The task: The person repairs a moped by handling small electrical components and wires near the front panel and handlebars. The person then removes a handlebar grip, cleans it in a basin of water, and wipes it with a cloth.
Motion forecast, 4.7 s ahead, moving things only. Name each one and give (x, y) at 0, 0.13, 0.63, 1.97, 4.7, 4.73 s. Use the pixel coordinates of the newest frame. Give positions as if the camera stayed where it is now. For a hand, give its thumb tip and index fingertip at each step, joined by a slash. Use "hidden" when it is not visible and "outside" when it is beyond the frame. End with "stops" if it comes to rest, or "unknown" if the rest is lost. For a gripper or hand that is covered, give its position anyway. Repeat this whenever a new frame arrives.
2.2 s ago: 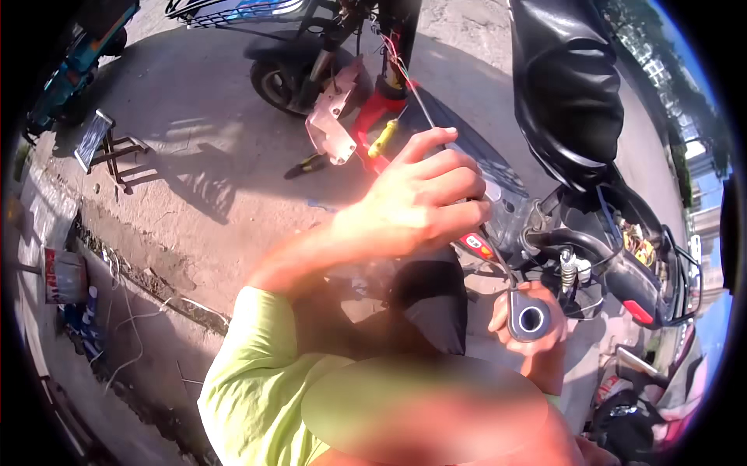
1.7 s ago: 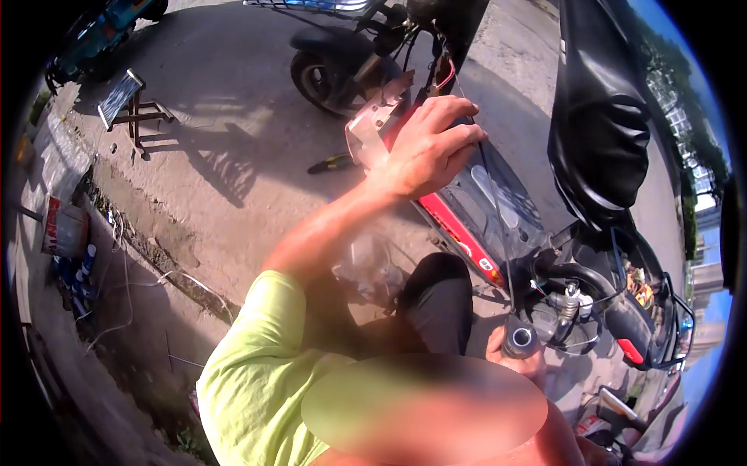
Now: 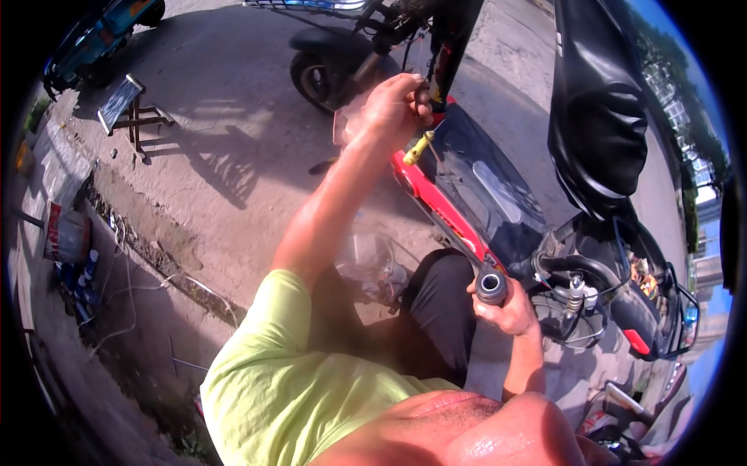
black throttle grip with silver-ringed end: (491, 287) (491, 286) (482, 276) (473, 244) (444, 117) (437, 112)
left hand: (418, 78)/(420, 86) (422, 83)/(424, 88) (423, 79)/(430, 83) (417, 75)/(430, 78) (408, 75)/(406, 76) (400, 73)/(400, 73)
right hand: (479, 309)/(475, 291) (479, 307)/(474, 290) (473, 298)/(471, 280) (464, 257)/(467, 242) (413, 70)/(408, 74) (410, 69)/(404, 73)

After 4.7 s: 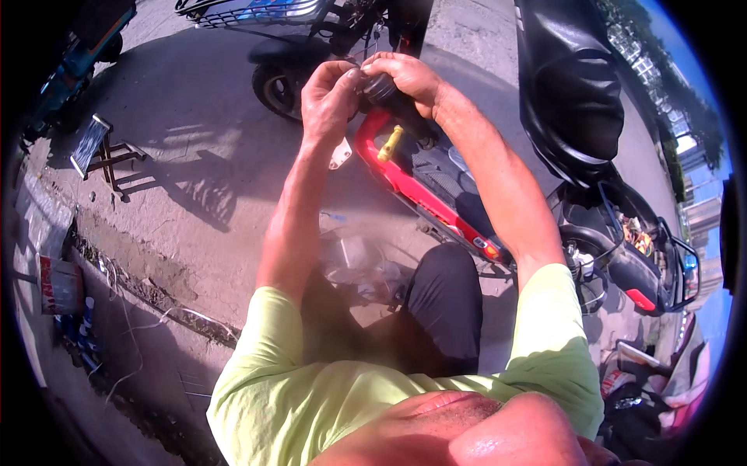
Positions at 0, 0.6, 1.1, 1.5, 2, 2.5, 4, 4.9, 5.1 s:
black throttle grip with silver-ringed end: (397, 104) (395, 127) (450, 186) (455, 171) (401, 124) (91, 424) hidden hidden hidden
left hand: (352, 71)/(352, 72) (418, 151)/(390, 86) (461, 221)/(451, 158) (462, 197)/(457, 142) (426, 155)/(393, 97) unknown
right hand: (362, 66)/(357, 71) (404, 89)/(400, 83) (535, 223)/(543, 187) (511, 132)/(506, 125) (389, 166)/(377, 160) unknown

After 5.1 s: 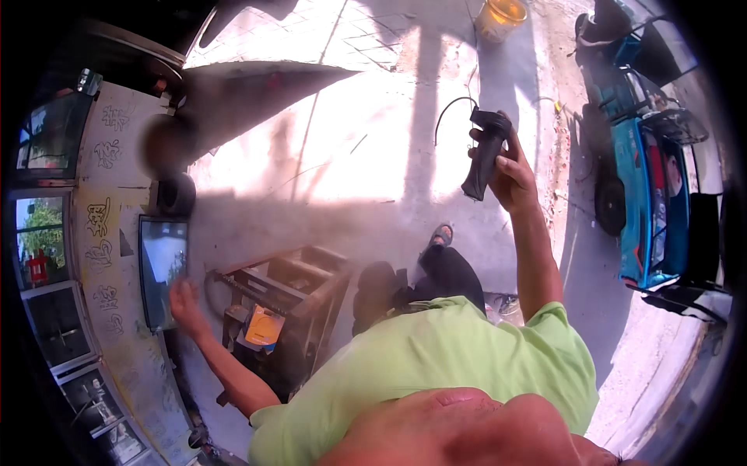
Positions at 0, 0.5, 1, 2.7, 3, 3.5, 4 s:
black handlebar grip with dangling cable: (486, 154) (442, 7) outside outside outside outside outside
left hand: (186, 282)/(185, 276) (407, 17)/(410, 20) outside outside outside outside outside
right hand: (505, 161)/(499, 116) (440, 9)/(448, 4) outside outside outside outside outside

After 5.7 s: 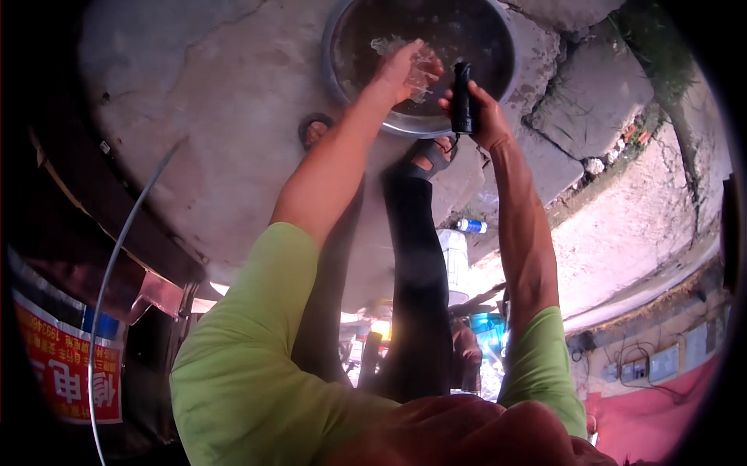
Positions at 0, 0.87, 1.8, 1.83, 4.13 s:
black handlebar grip with dangling cable: (463, 99) (443, 118) (460, 103) (459, 104) (579, 126)
left hand: (423, 45)/(431, 56) (446, 63)/(446, 79) (435, 60)/(446, 71) (445, 65)/(455, 79) (374, 78)/(374, 91)
right hand: (476, 81)/(454, 84) (444, 94)/(429, 99) (475, 86)/(454, 86) (475, 86)/(456, 85) (583, 115)/(575, 110)

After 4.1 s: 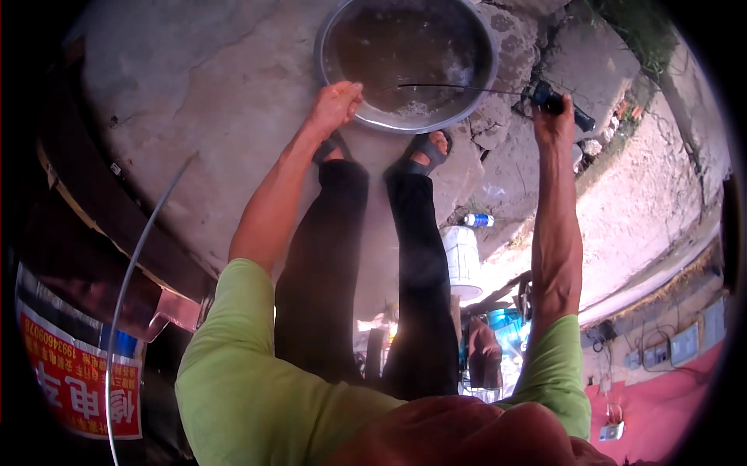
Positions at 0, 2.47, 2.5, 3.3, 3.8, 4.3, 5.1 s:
black handlebar grip with dangling cable: (563, 107) (178, 419) (175, 417) (104, 348) (111, 343) (88, 311) (97, 346)
black cloth: hidden (118, 259) (118, 259) (118, 259) (114, 246) (93, 319) (91, 338)
left hand: (359, 89)/(361, 100) (223, 371)/(223, 364) (215, 369)/(215, 361) (170, 311)/(174, 307) (112, 253)/(113, 250) (98, 332)/(94, 321) (94, 346)/(94, 339)
right hand: (565, 96)/(557, 91) (188, 427)/(180, 424) (184, 419)/(176, 415) (110, 353)/(107, 348) (116, 347)/(112, 341) (96, 321)/(92, 311) (99, 349)/(98, 342)

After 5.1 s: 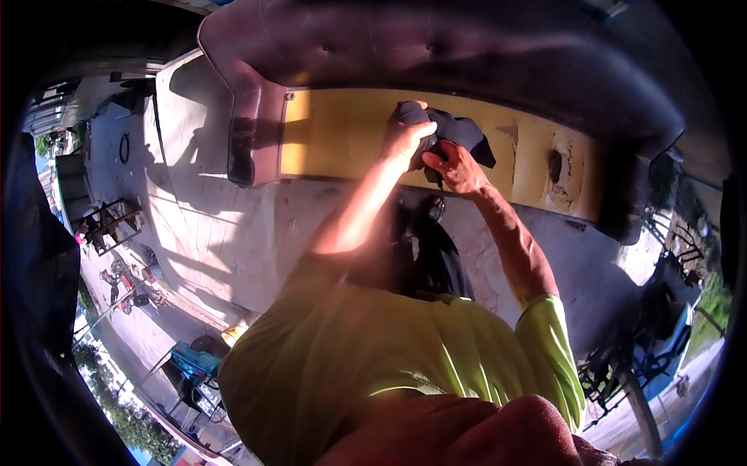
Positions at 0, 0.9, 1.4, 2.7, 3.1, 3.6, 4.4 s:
black handlebar grip with dangling cable: (434, 157) (438, 167) hidden (433, 159) (427, 155) (416, 146) (393, 129)
black cloth: (449, 134) (432, 148) (436, 167) (418, 184) (407, 170) (412, 155) (369, 180)
left hand: (433, 124)/(425, 106) (433, 142)/(420, 118) (432, 142)/(428, 120) (426, 132)/(424, 112) (416, 123)/(394, 114) (423, 154)/(397, 128) (364, 160)/(361, 143)
right hand: (426, 159)/(431, 151) (452, 153)/(457, 140) (441, 166)/(429, 158) (444, 157)/(426, 159) (423, 166)/(435, 155) (429, 169)/(428, 165) (387, 133)/(380, 124)

